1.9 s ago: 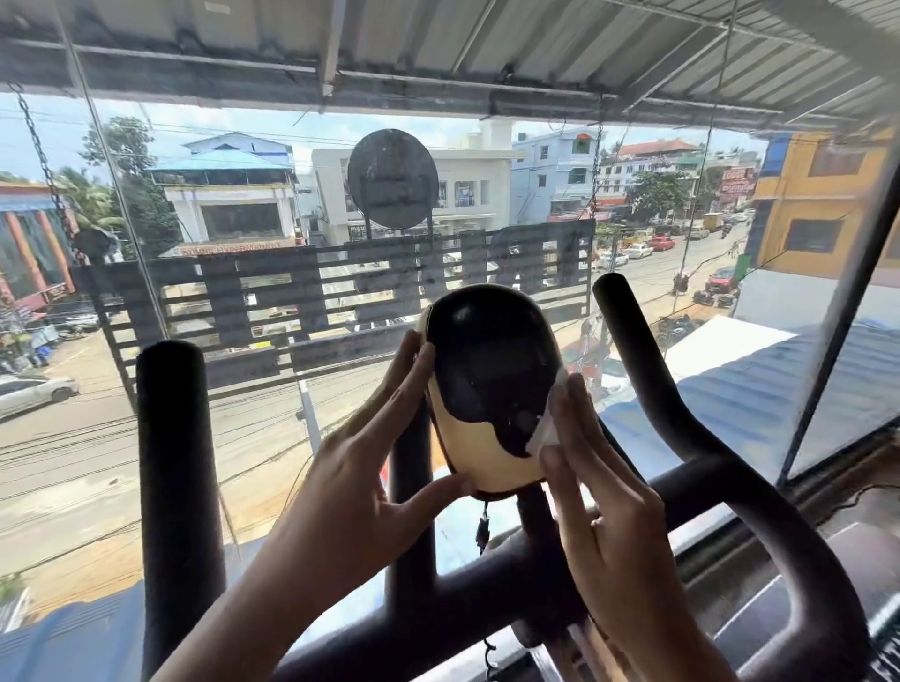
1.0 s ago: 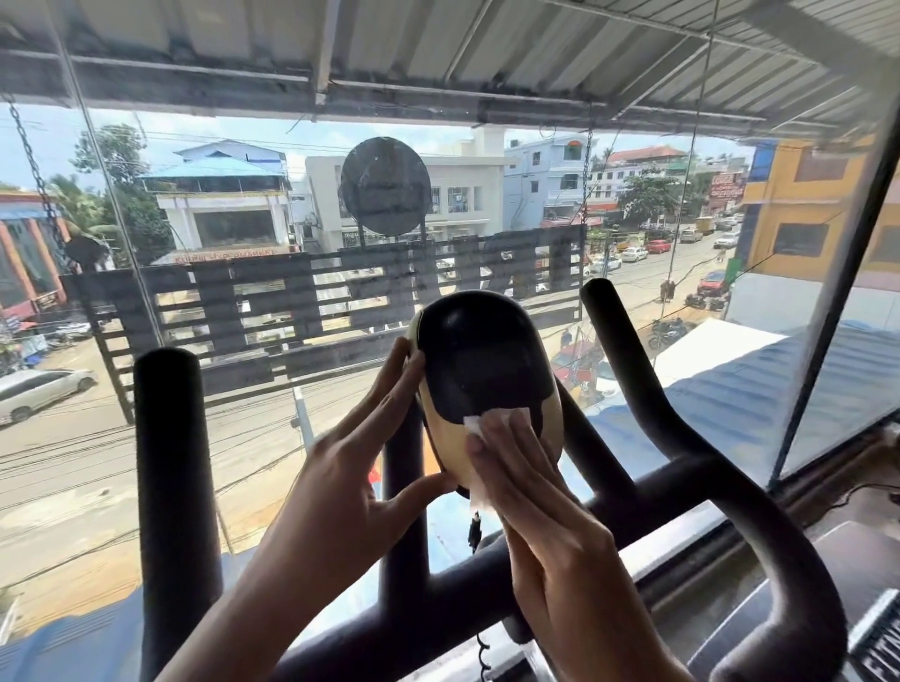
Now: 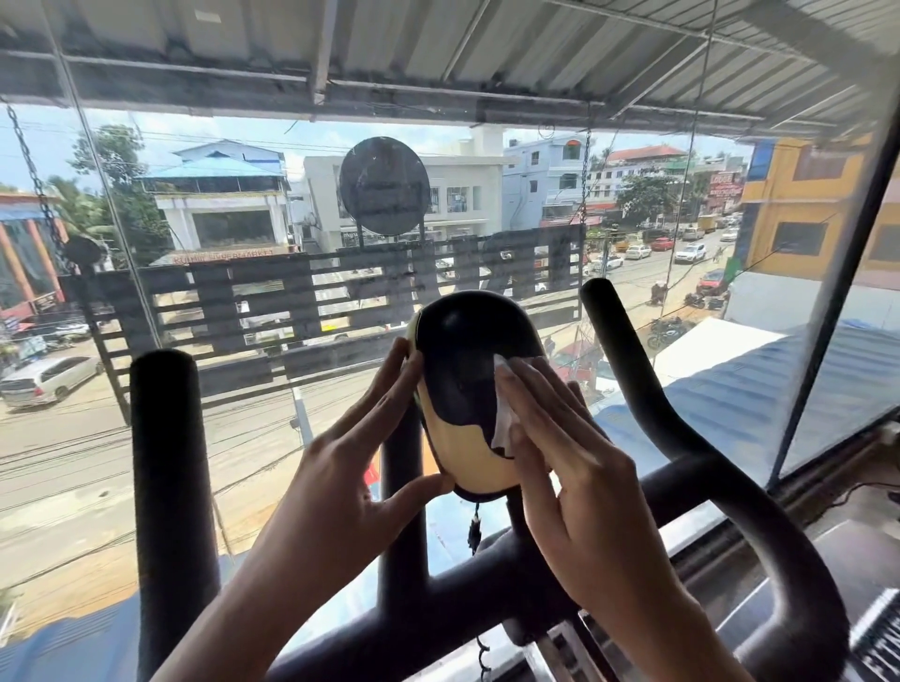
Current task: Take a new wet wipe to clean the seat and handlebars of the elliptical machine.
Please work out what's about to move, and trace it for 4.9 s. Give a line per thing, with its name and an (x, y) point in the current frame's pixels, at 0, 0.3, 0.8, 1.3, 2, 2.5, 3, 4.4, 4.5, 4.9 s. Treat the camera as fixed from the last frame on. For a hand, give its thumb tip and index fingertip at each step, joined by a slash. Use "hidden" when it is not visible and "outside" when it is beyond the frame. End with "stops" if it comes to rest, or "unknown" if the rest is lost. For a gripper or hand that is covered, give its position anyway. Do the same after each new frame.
white wet wipe: (502, 408) (432, 369) (529, 467) (414, 343) (540, 484) (728, 365) (599, 286) (638, 370) (654, 364) (629, 316)
left hand: (464, 496)/(425, 344) (459, 497)/(422, 347) (460, 496)/(424, 345) (425, 470)/(394, 355) (480, 522)/(504, 442) (678, 353)/(663, 292) (627, 348)/(596, 283) (618, 348)/(599, 273) (625, 348)/(602, 272) (625, 355)/(605, 273)
right hand: (513, 429)/(498, 363) (450, 361)/(431, 305) (516, 494)/(536, 421) (426, 363)/(419, 306) (534, 509)/(536, 447) (736, 365)/(725, 331) (602, 300)/(589, 277) (649, 387)/(621, 374) (661, 354)/(630, 343) (627, 330)/(615, 312)

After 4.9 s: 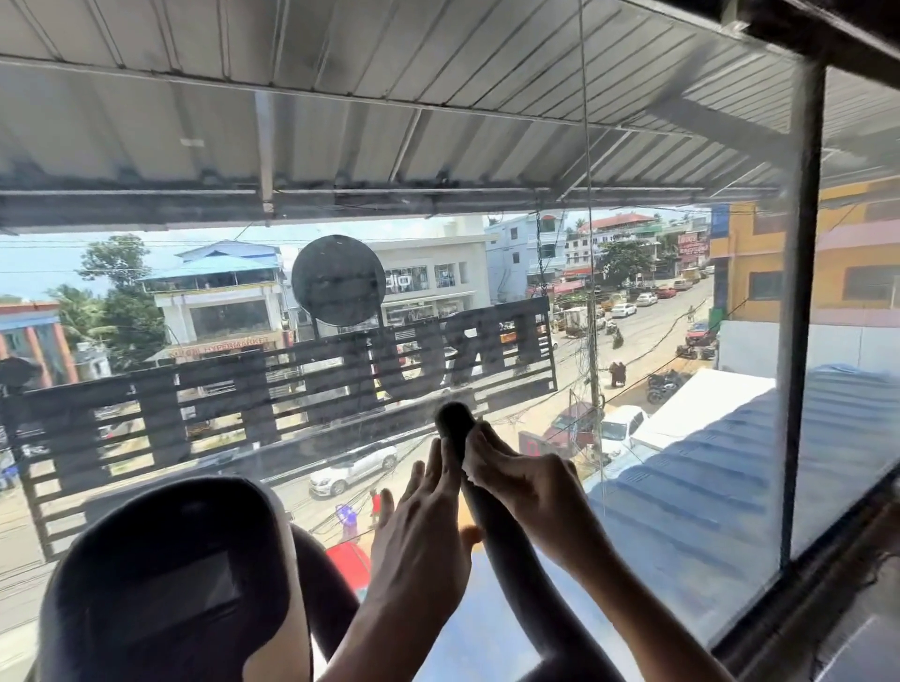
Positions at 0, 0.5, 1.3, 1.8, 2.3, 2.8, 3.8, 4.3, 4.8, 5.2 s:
white wet wipe: (472, 457) (471, 455) outside outside outside outside outside outside outside outside
left hand: (481, 504)/(434, 408) (483, 515)/(448, 409) outside outside outside/(481, 680) outside/(481, 680) outside/(483, 677) outside outside outside
right hand: (468, 478)/(458, 452) (465, 456)/(462, 458) outside outside outside/(596, 673) outside outside outside outside/(518, 646) outside/(500, 680)

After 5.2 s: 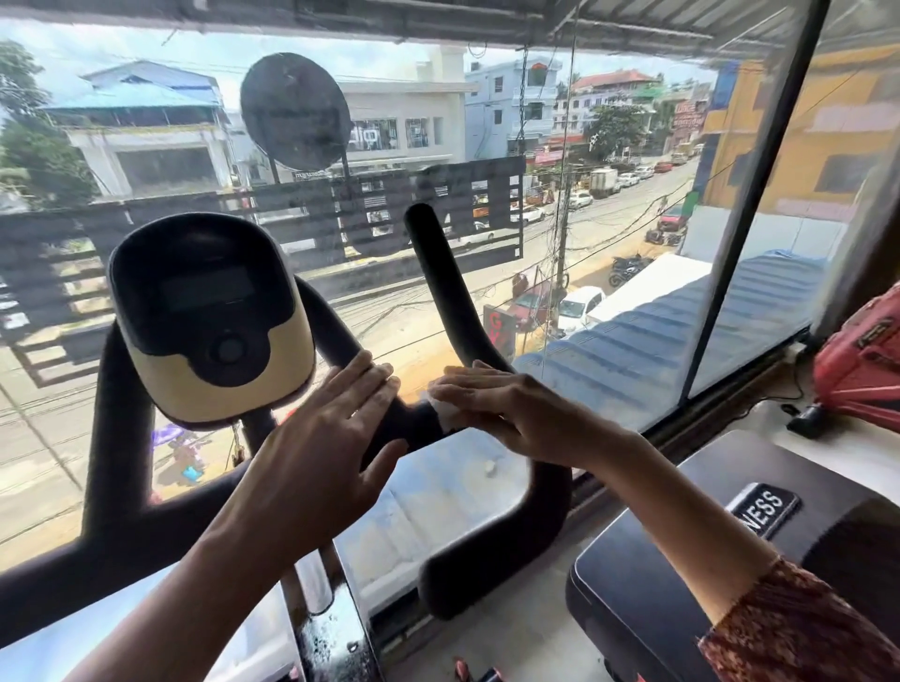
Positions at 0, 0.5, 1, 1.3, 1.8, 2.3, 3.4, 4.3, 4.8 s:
white wet wipe: (447, 409) (458, 353) (438, 214) (442, 239) (410, 214) (425, 220) (493, 352) (464, 389) (469, 398)
left hand: (405, 439)/(385, 383) (443, 329)/(433, 280) (415, 246)/(394, 209) (429, 254)/(414, 205) (414, 236)/(392, 213) (441, 290)/(418, 218) (440, 310)/(448, 239) (414, 434)/(393, 416) (354, 474)/(361, 418)
right hand: (468, 410)/(446, 382) (468, 362)/(450, 342) (446, 218)/(435, 192) (440, 244)/(452, 281) (416, 244)/(405, 225) (429, 219)/(420, 192) (479, 331)/(509, 360) (463, 390)/(452, 379) (482, 418)/(454, 363)

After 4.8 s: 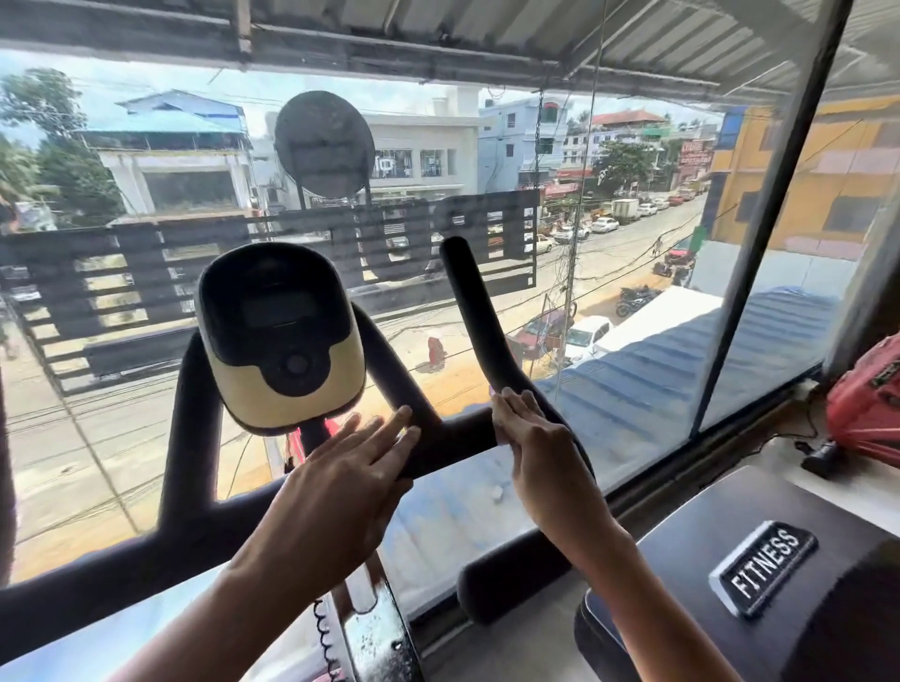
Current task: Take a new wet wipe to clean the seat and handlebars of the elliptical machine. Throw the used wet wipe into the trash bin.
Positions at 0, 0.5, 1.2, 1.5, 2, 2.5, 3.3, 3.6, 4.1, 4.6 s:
white wet wipe: (499, 419) (366, 448) (293, 484) (302, 550) outside outside outside outside hidden hidden
left hand: (393, 487)/(401, 434) (257, 548)/(283, 490) (260, 596)/(265, 531) (292, 648)/(298, 576) (302, 681)/outside (302, 679)/outside outside outside unknown
right hand: (512, 438)/(486, 386) (368, 567)/(353, 475) (326, 505)/(293, 456) (353, 597)/(300, 540) outside outside/(373, 651) outside outside unknown

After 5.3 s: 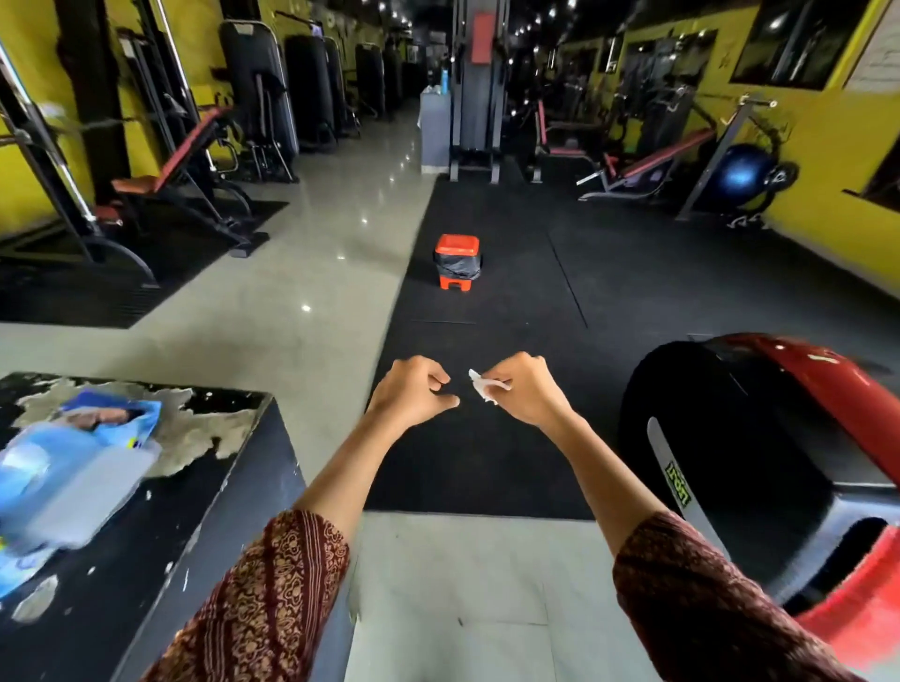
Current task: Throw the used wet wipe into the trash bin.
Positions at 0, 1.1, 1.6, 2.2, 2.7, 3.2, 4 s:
white wet wipe: (485, 384) (458, 201) (460, 174) (463, 160) (459, 158) (456, 159) (461, 178)
left hand: (456, 398)/(446, 381) (446, 205)/(441, 203) (448, 175)/(446, 173) (454, 163)/(451, 163) (452, 160)/(450, 161) (448, 161)/(447, 162) (453, 170)/(451, 171)
right hand: (492, 382)/(501, 402) (458, 197)/(460, 205) (461, 173)/(463, 178) (462, 159)/(465, 162) (457, 156)/(462, 159) (454, 157)/(459, 162) (460, 176)/(460, 179)

